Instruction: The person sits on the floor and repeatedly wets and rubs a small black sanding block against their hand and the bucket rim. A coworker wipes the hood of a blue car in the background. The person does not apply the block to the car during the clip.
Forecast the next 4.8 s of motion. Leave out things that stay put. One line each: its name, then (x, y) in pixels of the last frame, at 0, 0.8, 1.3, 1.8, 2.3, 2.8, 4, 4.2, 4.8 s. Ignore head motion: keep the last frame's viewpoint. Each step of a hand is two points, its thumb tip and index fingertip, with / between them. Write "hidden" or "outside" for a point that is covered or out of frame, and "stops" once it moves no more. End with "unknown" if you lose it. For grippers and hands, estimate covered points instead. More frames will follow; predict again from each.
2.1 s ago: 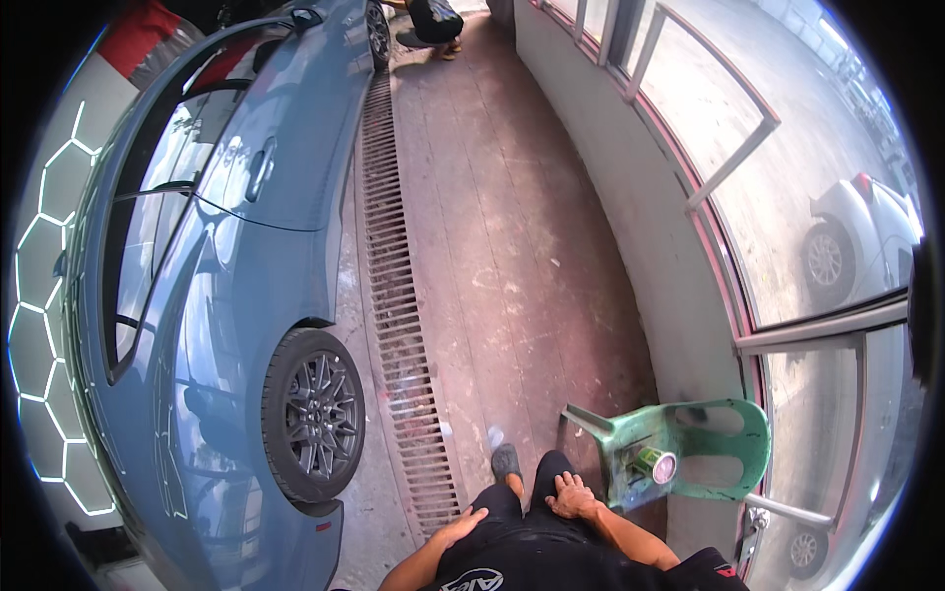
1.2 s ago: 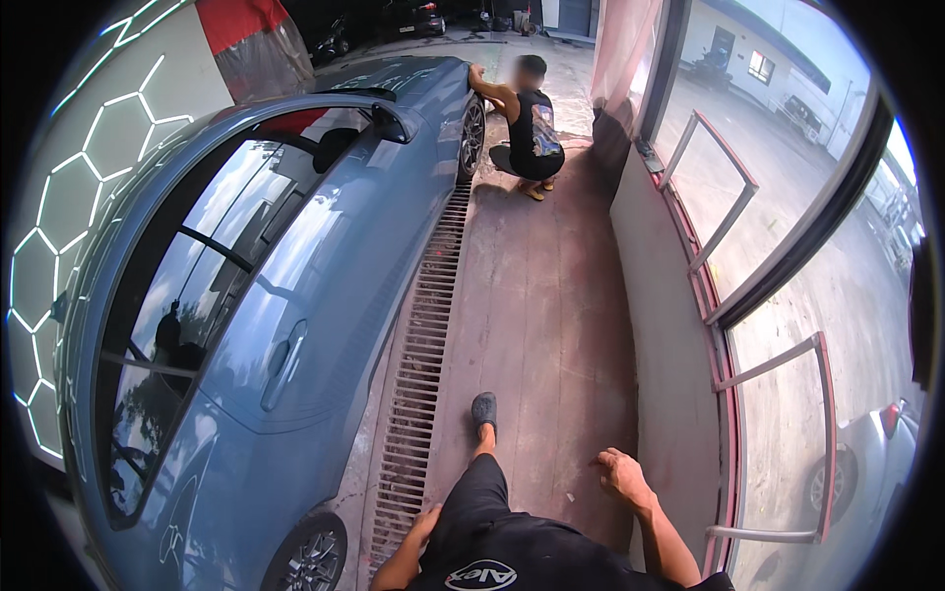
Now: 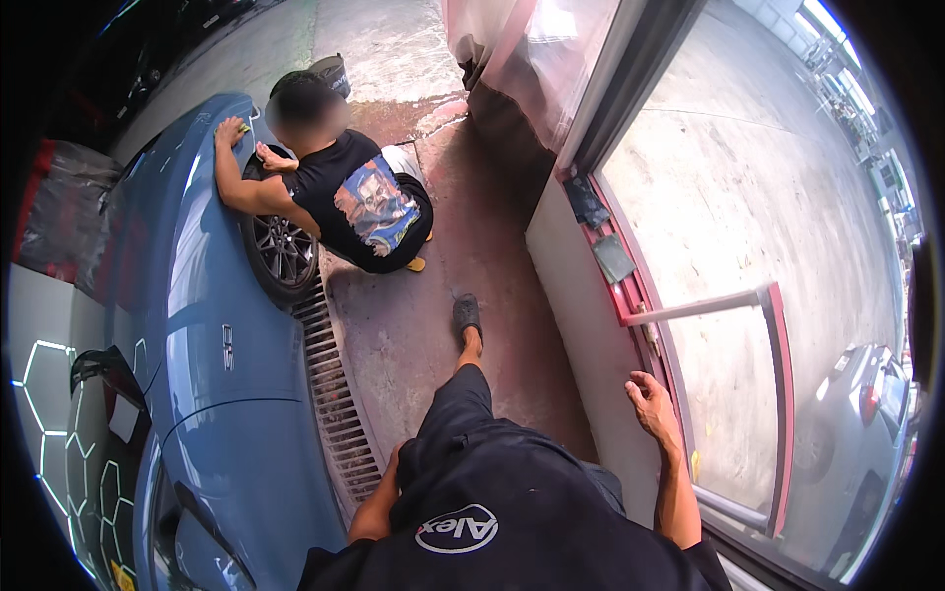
black sanding block: hidden hidden hidden (101, 195) (101, 195) (101, 195) (101, 215) (100, 184) (198, 78)
left hand: (417, 444)/(412, 449) (463, 136)/(453, 139) (407, 99)/(401, 111) (344, 67)/(343, 80) (270, 55)/(269, 61) (195, 88)/(196, 94) (100, 210)/(103, 215) (103, 178)/(106, 180) (202, 73)/(204, 75)
right hand: (630, 386)/(634, 377) (543, 72)/(540, 76) (468, 3)/(460, 5) (404, 2)/(407, 5) outside/(300, 1) (249, 42)/(250, 43) (185, 96)/(188, 97) (174, 112)/(177, 113) (186, 89)/(190, 94)

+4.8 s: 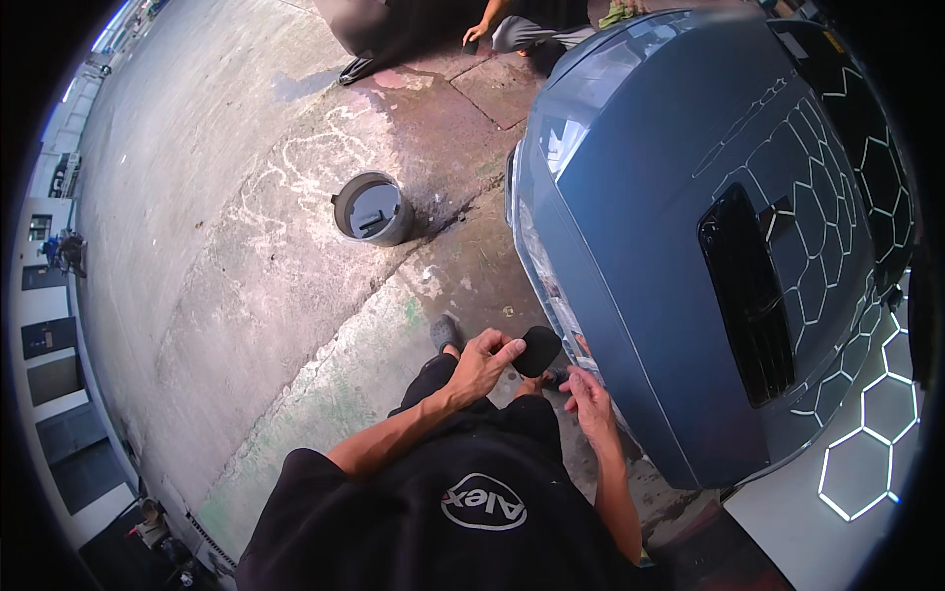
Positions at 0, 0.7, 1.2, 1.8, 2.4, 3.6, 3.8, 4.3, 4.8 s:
black sanding block: (537, 350) (306, 240) (288, 233) (329, 197) (273, 191) (337, 180) (337, 226) (364, 326) (459, 517)
left hand: (522, 342)/(514, 352) (300, 259)/(301, 248) (296, 238)/(303, 225) (327, 198)/(331, 193) (261, 188)/(272, 178) (336, 169)/(353, 176) (340, 208)/(352, 225) (383, 323)/(382, 342) (480, 524)/(468, 523)
right hand: (577, 376)/(568, 374) (313, 225)/(315, 236) (295, 209)/(298, 229) (397, 206)/(409, 205) (394, 256)/(401, 255) (386, 193)/(384, 201) (407, 257)/(410, 259) (349, 439)/(345, 439) (323, 471)/(320, 471)

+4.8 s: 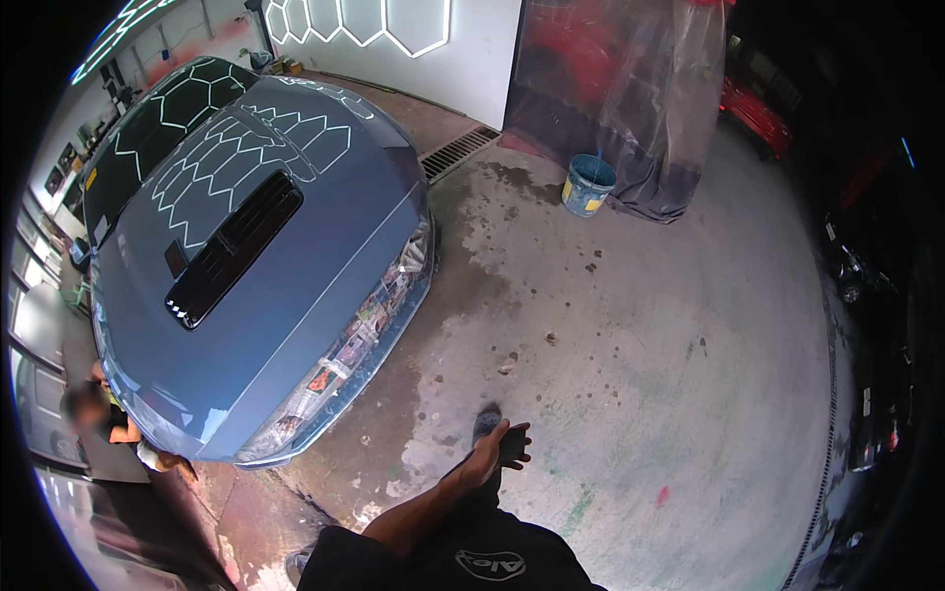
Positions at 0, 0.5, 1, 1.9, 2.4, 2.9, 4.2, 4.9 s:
black sanding block: (512, 445) (598, 297) (557, 297) (609, 196) (615, 190) (628, 203) stops
left hand: (505, 421)/(527, 427) (593, 270)/(607, 289) (550, 277)/(555, 297) (601, 197)/(600, 194) (610, 193)/(603, 191) (629, 202)/(614, 201) stops
right hand: (582, 568)/(584, 570) (646, 477)/(646, 481) (717, 326)/(716, 331) (607, 188)/(606, 191) (577, 215)/(574, 216) (569, 207)/(565, 208) (587, 178)/(584, 179) (584, 172)/(579, 170)

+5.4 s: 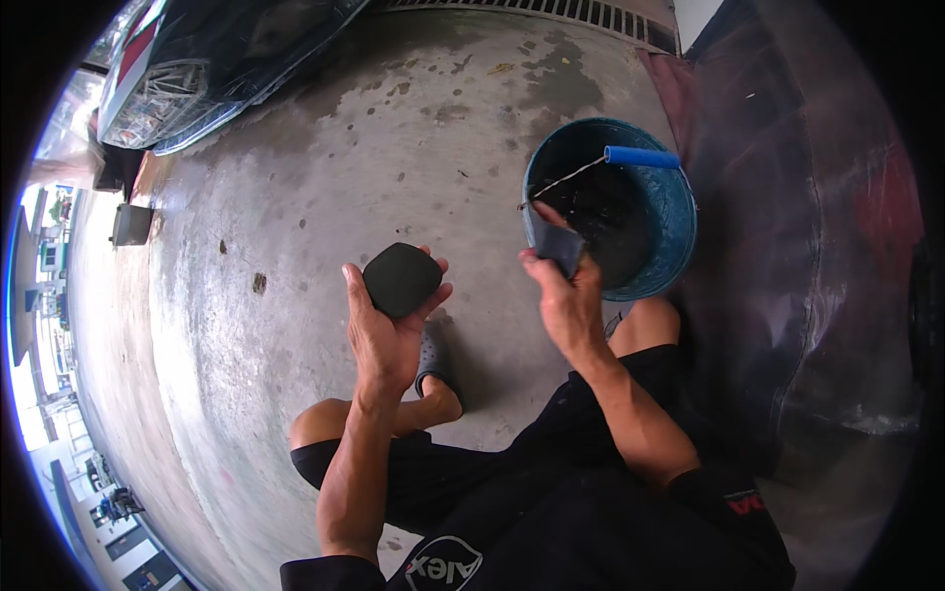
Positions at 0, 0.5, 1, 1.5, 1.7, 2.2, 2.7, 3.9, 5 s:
black sanding block: (402, 279) (420, 255) (409, 249) (400, 254) (390, 267) (394, 264) (404, 267) (414, 279) (434, 288)
folded dark sandpaper sheet: (552, 241) (405, 266) (401, 253) (384, 261) (391, 240) (406, 237) (414, 241) (437, 253) (452, 253)
left hand: (342, 267)/(407, 247) (370, 267)/(415, 247) (364, 263)/(405, 240) (359, 273)/(400, 249) (360, 274)/(402, 249) (358, 276)/(401, 249) (369, 279)/(412, 249) (421, 298)/(413, 256) (441, 290)/(450, 282)
right hand: (531, 261)/(529, 221) (406, 324)/(405, 260) (406, 299)/(404, 244) (394, 306)/(387, 254) (394, 289)/(392, 238) (404, 291)/(409, 237) (411, 291)/(415, 234) (438, 290)/(435, 231) (458, 307)/(436, 253)

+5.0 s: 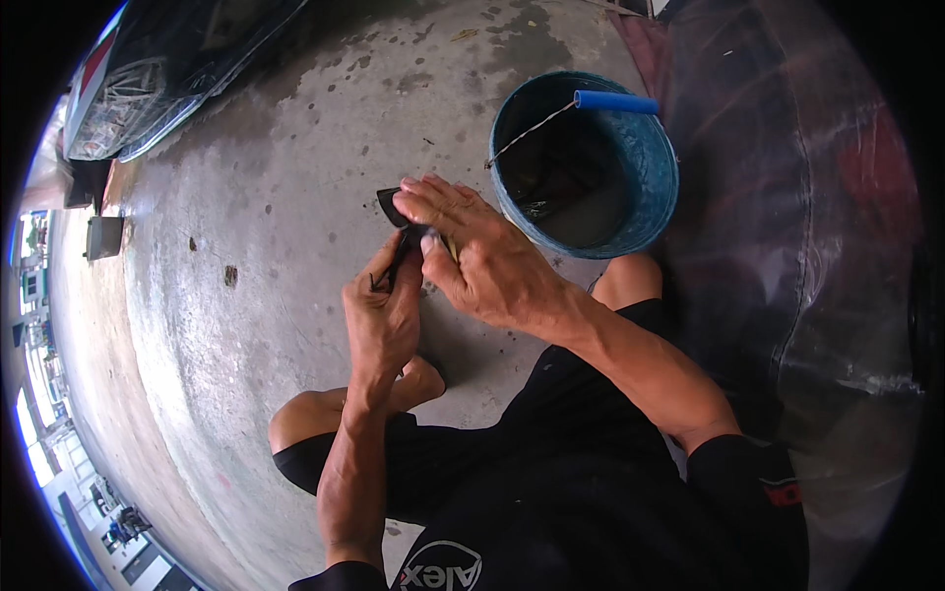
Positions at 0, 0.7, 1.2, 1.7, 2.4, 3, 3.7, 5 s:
black sanding block: (396, 259) (389, 251) (375, 240) (383, 222) (361, 228) (380, 245) (399, 251) (391, 254)
folded dark sandpaper sheet: (409, 217) (402, 214) (383, 222) (375, 239) (392, 230) (392, 210) (425, 209) (415, 213)
left hand: (403, 261)/(413, 251) (392, 256)/(402, 227) (329, 238)/(393, 210) (326, 244)/(379, 214) (315, 250)/(360, 217) (372, 257)/(379, 222) (390, 261)/(389, 229) (377, 250)/(391, 231)
right hand: (420, 275)/(391, 219) (406, 260)/(402, 190) (390, 287)/(374, 218) (382, 292)/(372, 221) (375, 312)/(368, 239) (393, 258)/(386, 197) (419, 227)/(402, 197) (427, 250)/(408, 201)

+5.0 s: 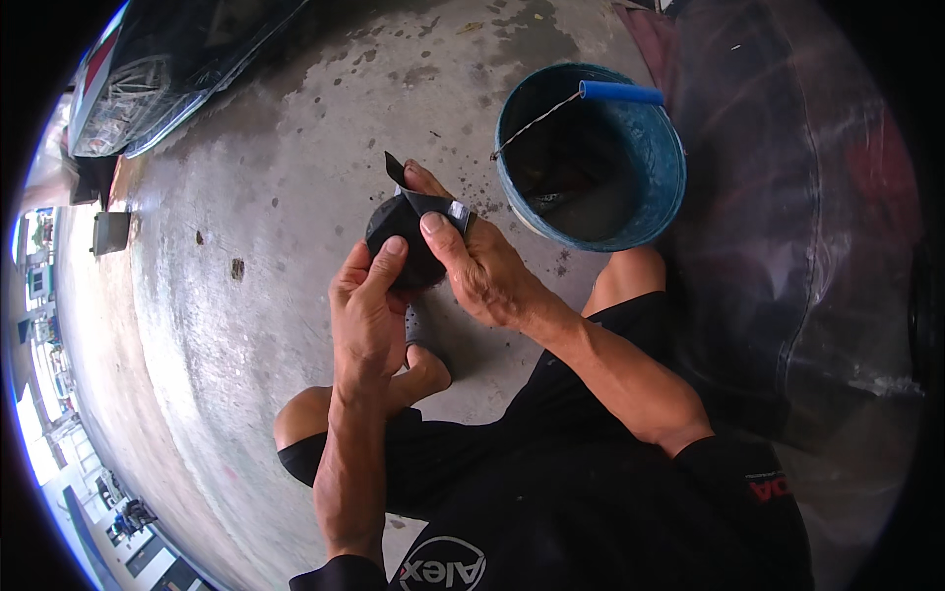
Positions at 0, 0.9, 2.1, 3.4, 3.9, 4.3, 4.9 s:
black sanding block: (402, 241) (373, 234) (404, 232) (373, 227) (427, 227) (428, 247) (420, 278)
folded dark sandpaper sheet: (427, 199) (427, 240) (410, 253) (401, 223) (458, 189) (447, 227) (430, 264)
left hand: (387, 237)/(402, 218) (363, 226)/(373, 214) (367, 231)/(407, 217) (339, 227)/(391, 207) (445, 259)/(451, 231) (443, 258)/(443, 254) (438, 262)/(446, 256)
right hand: (438, 237)/(419, 188) (428, 267)/(419, 208) (413, 306)/(402, 243) (403, 263)/(398, 196) (448, 198)/(433, 184) (470, 265)/(418, 210) (453, 298)/(405, 248)

